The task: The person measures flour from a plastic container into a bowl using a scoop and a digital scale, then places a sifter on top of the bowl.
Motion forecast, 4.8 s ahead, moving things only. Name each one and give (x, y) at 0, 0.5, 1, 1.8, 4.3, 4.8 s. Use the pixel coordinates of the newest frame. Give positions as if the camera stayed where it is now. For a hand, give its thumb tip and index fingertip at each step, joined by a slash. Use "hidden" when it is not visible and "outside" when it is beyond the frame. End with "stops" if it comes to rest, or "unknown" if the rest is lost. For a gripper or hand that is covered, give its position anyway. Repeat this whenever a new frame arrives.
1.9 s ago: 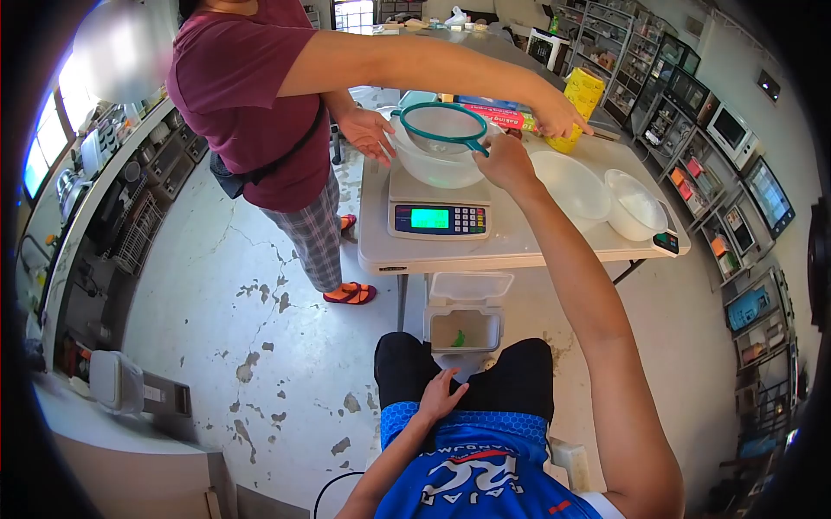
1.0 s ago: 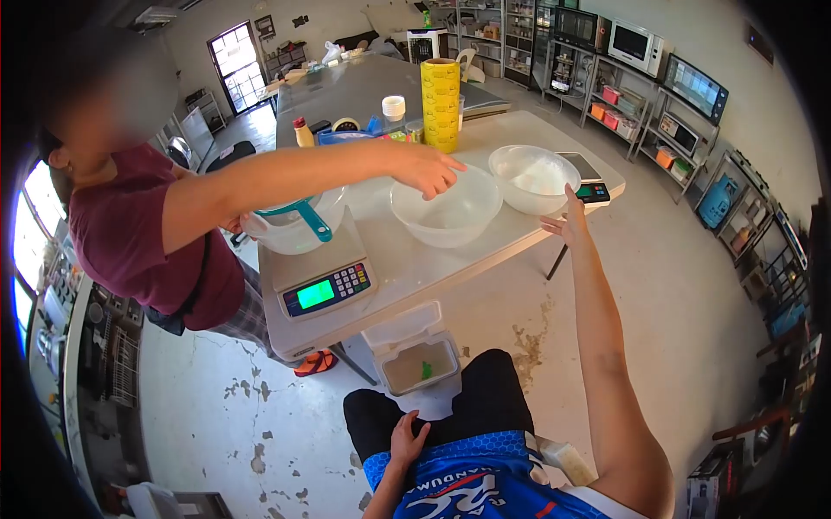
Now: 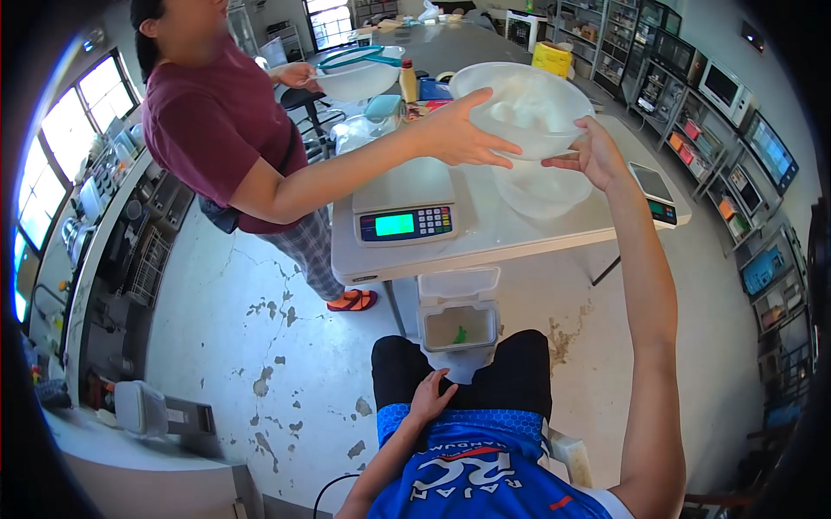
translucent bowl with flour: (522, 110) (418, 139) (418, 176) stops
right hand: (576, 121)/(562, 126) (468, 133)/(472, 138) (490, 203)/(494, 185) (512, 376)/(510, 365) unknown

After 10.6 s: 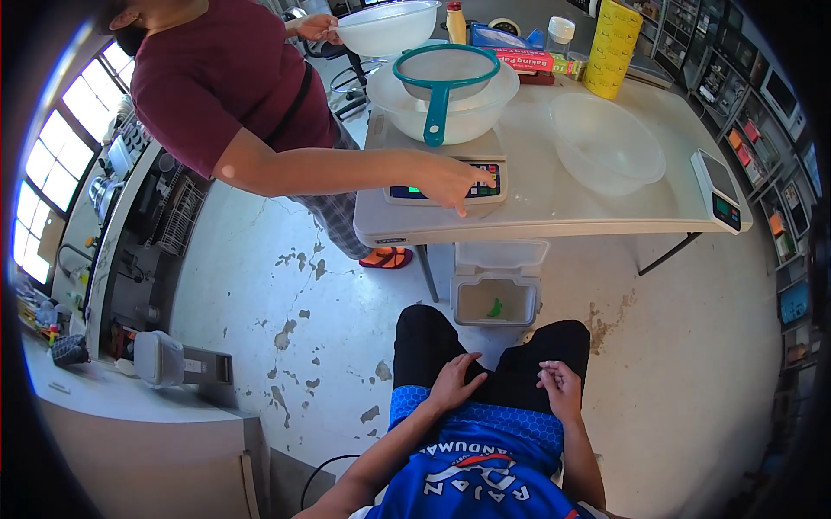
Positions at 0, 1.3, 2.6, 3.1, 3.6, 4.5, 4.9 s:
right hand: (544, 372)/(542, 366) (543, 373)/(542, 366) (543, 373)/(541, 367) (543, 373)/(541, 367) (543, 374)/(541, 367) (500, 305)/(502, 309) (491, 299)/(495, 294)

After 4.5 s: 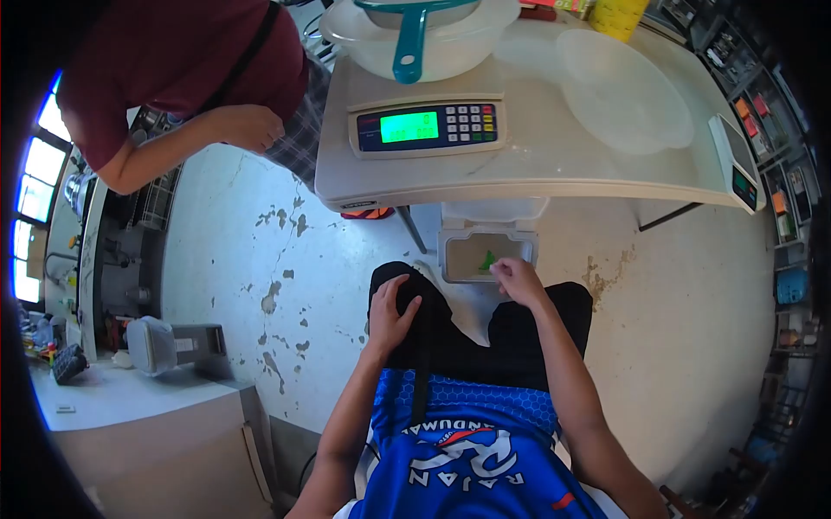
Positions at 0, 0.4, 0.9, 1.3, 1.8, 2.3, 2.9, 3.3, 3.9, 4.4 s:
green plastic scoop: (487, 261) hidden hidden hidden hidden hidden (481, 255) (485, 256) (489, 253) (506, 254)
right hand: (493, 268)/(496, 272) (483, 252)/(487, 246) unknown

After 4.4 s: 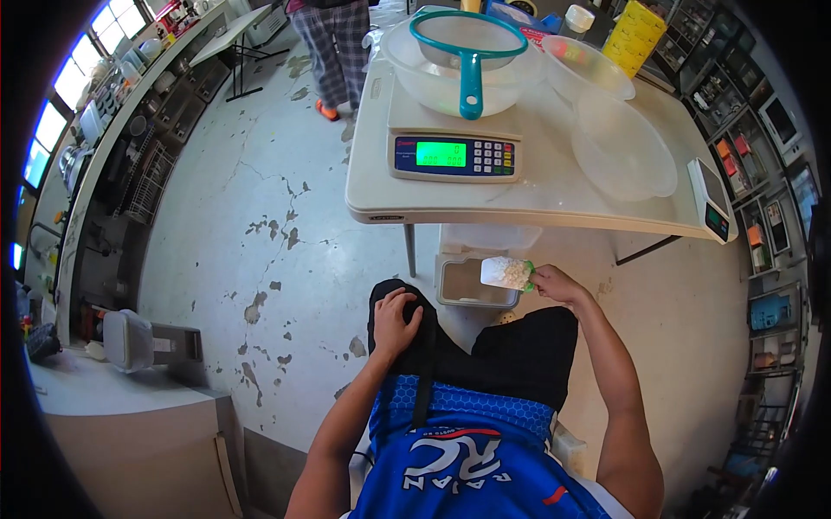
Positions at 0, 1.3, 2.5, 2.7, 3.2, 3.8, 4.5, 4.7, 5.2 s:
green plastic scoop: (508, 274) (564, 28) (505, 4) (531, 9) (637, 113) (492, 290) hidden hidden hidden
right hand: (530, 277)/(536, 289) (610, 37)/(628, 47) (540, 0)/(553, 9) (569, 16)/(584, 35) (672, 131)/(679, 152) (511, 293)/(517, 304) (482, 302)/(482, 302) (480, 317)/(480, 317) (476, 271)/(478, 270)

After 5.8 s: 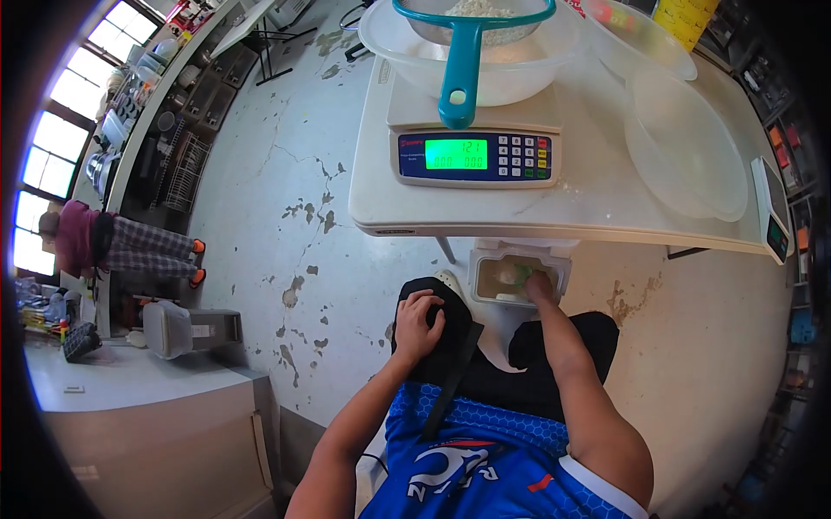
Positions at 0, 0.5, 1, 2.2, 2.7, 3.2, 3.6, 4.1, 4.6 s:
green plastic scoop: (512, 274) (510, 273) (517, 283) outside outside outside (667, 10) (627, 259) (516, 279)
right hand: (529, 278)/(531, 279) (525, 278)/(529, 280) (536, 286)/(540, 292) outside/(685, 20) outside outside (726, 47)/(747, 76) (656, 272)/(655, 291) (531, 280)/(535, 283)

